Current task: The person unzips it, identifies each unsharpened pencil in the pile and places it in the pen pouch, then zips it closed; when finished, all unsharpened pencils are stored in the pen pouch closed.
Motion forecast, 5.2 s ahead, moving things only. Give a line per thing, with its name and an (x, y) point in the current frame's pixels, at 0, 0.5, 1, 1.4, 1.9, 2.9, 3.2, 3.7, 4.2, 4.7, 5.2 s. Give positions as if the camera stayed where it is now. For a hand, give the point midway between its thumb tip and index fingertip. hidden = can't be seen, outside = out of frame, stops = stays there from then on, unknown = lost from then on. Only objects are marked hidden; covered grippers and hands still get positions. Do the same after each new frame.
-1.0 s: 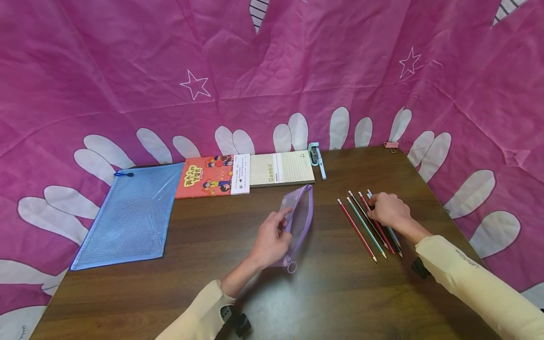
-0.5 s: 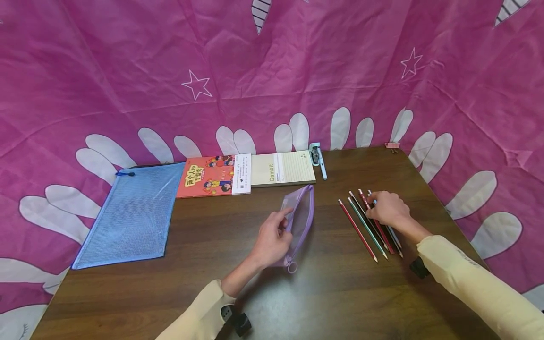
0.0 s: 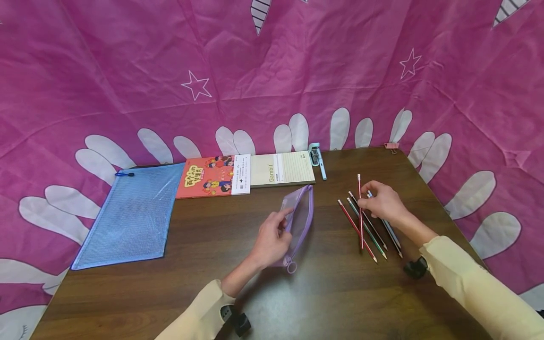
red unsharpened pencil: (360, 212) (345, 208) (330, 201) (320, 205) (310, 214) hidden hidden hidden hidden hidden hidden
right hand: (359, 198) (348, 193) (335, 190) (325, 192) (314, 204) (320, 198) (353, 192) (379, 204) (354, 208) (321, 201) (320, 210)

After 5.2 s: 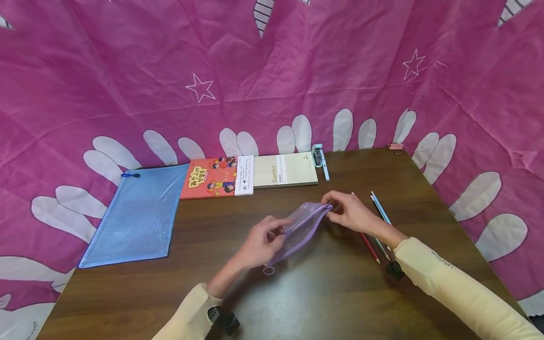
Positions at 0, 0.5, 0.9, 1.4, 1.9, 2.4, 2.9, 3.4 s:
left hand: (284, 232) (263, 255) (268, 256) (267, 253) (266, 253) (269, 250) (267, 251) (264, 249)
right hand: (322, 211) (322, 213) (325, 221) (277, 256) (262, 264) (271, 255) (274, 249) (285, 242)

